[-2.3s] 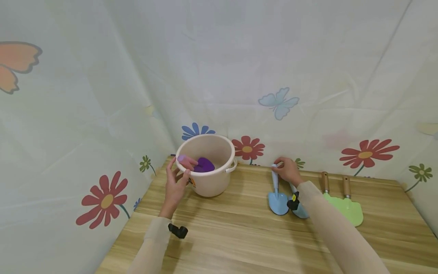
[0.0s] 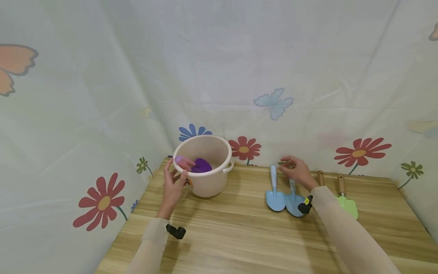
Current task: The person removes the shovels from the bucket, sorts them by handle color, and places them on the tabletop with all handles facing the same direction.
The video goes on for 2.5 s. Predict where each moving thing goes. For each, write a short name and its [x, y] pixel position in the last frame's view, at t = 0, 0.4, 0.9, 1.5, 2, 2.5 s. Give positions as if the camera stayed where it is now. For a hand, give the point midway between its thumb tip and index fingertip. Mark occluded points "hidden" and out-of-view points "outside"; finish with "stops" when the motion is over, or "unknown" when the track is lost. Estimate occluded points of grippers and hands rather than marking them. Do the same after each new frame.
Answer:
right hand: [274, 163] [270, 157] [263, 151] [251, 146] [241, 141] [222, 137]

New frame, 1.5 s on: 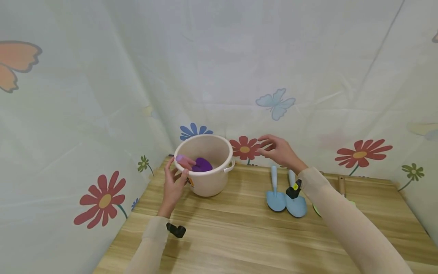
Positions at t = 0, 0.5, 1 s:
right hand: [252, 146] [242, 141] [223, 137]

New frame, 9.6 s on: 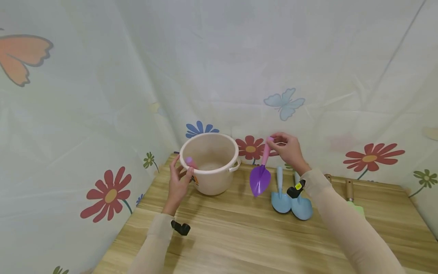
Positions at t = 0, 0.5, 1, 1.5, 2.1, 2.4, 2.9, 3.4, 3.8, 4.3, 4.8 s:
purple shovel with pink handle: [263, 167] [261, 179] [260, 183] [259, 184] [258, 187] stops
right hand: [262, 140] [259, 151] [258, 156] [256, 159] [255, 163] [256, 165] [256, 166] [255, 167] [256, 166] [257, 162] [254, 153]

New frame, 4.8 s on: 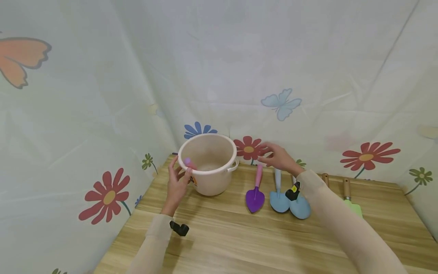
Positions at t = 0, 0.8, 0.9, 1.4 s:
right hand: [252, 153] [239, 142] [238, 142] [224, 141]

